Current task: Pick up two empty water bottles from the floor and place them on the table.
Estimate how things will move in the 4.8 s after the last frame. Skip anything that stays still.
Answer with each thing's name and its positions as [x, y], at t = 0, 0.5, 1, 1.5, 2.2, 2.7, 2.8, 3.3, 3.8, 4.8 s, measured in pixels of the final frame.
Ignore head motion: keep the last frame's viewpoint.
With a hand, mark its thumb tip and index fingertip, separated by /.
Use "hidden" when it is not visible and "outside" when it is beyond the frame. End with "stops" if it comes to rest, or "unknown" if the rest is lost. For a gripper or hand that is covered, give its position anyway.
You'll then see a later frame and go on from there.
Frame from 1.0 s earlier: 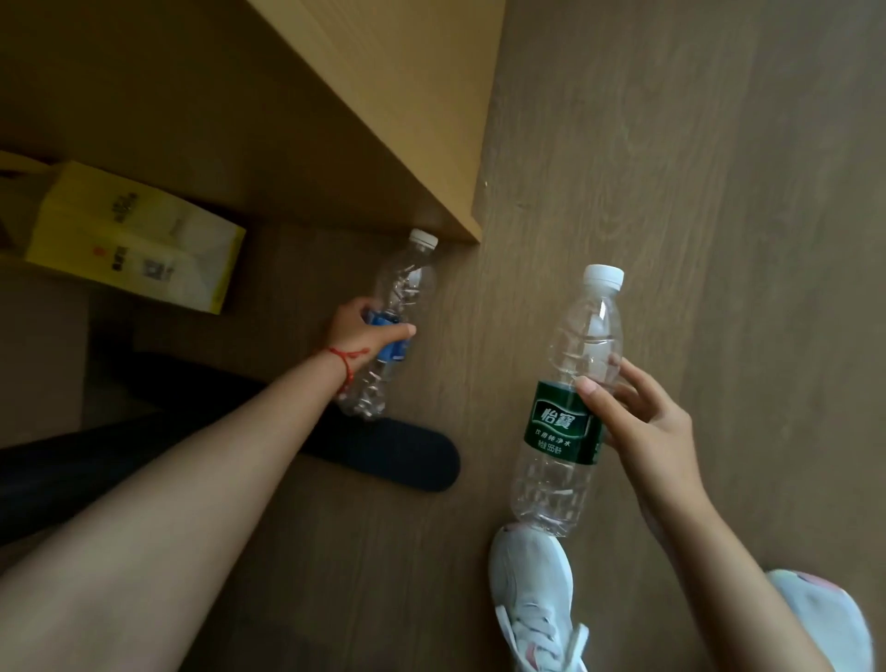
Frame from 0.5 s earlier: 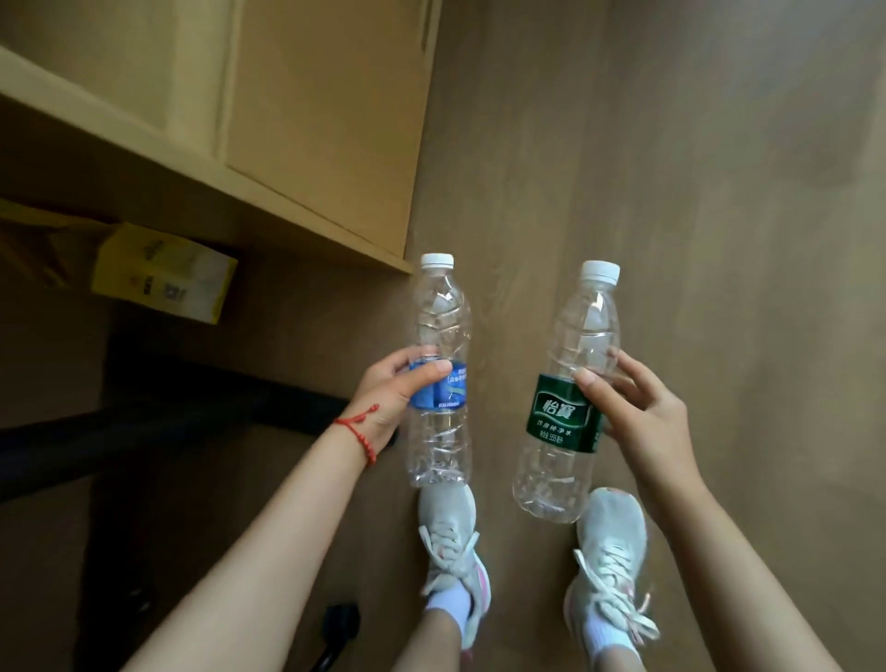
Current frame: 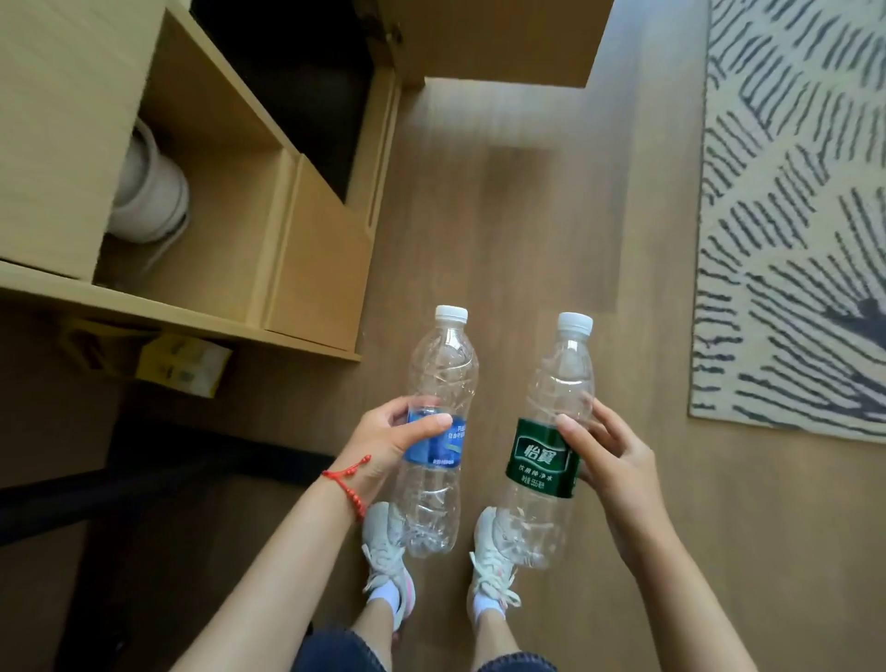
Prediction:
clear water bottle with blue label: [436, 434] [491, 364] outside outside outside hidden hidden hidden hidden outside
clear water bottle with green label: [547, 446] [799, 385] outside outside hidden hidden hidden hidden hidden outside
left hand: [455, 431]/[442, 407] [534, 329]/[496, 319] outside outside unknown
right hand: [556, 423]/[573, 388] [855, 324]/[845, 278] outside outside unknown

